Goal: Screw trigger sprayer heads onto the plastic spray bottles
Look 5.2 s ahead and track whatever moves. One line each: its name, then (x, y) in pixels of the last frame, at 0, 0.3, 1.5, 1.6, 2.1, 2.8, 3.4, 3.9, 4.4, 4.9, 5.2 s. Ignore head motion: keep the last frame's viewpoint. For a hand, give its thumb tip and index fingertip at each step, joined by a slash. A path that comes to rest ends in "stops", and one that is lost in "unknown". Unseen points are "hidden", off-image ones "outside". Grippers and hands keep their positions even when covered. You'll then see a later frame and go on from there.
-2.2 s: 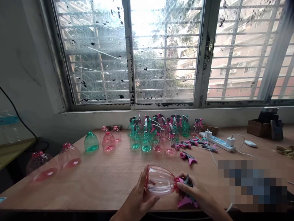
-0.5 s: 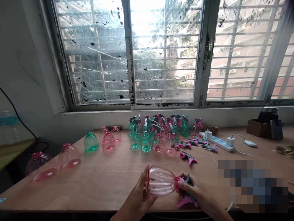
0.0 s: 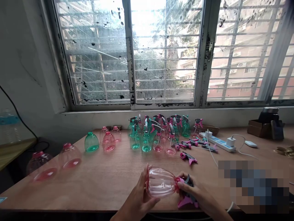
left hand: (158, 200)/(148, 165) (159, 202)/(148, 165) (155, 196)/(149, 164) (155, 196)/(149, 165) (158, 200)/(149, 165) (157, 198)/(149, 165) (156, 195)/(149, 165) (155, 194)/(148, 165) (155, 194)/(148, 165) (156, 198)/(148, 165) (155, 199)/(148, 165)

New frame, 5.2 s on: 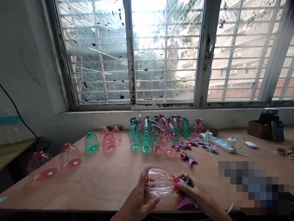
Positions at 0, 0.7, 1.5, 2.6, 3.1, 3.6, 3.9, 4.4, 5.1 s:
left hand: (155, 199)/(148, 165) (157, 200)/(148, 166) (155, 196)/(149, 166) (157, 199)/(149, 165) (158, 198)/(148, 165) (154, 192)/(148, 166) (157, 198)/(148, 166) (157, 200)/(147, 166) (158, 201)/(149, 166)

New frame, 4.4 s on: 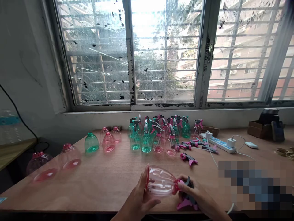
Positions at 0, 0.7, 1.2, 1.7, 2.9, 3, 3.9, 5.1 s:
right hand: (178, 183)/(177, 188) (178, 181)/(179, 190) (177, 181)/(179, 191) (178, 181)/(179, 191) (177, 184)/(179, 191) (178, 183)/(178, 191) (176, 192)/(178, 187) (176, 189)/(177, 186)

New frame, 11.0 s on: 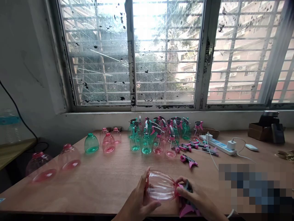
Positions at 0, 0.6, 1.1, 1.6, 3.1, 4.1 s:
pink and grey trigger sprayer head: (187, 197) (187, 197) (187, 198) (187, 198) (187, 197) (183, 191)
left hand: (158, 204)/(149, 169) (159, 204)/(149, 169) (159, 204)/(149, 169) (159, 204)/(149, 168) (159, 205)/(149, 169) (155, 195)/(145, 166)

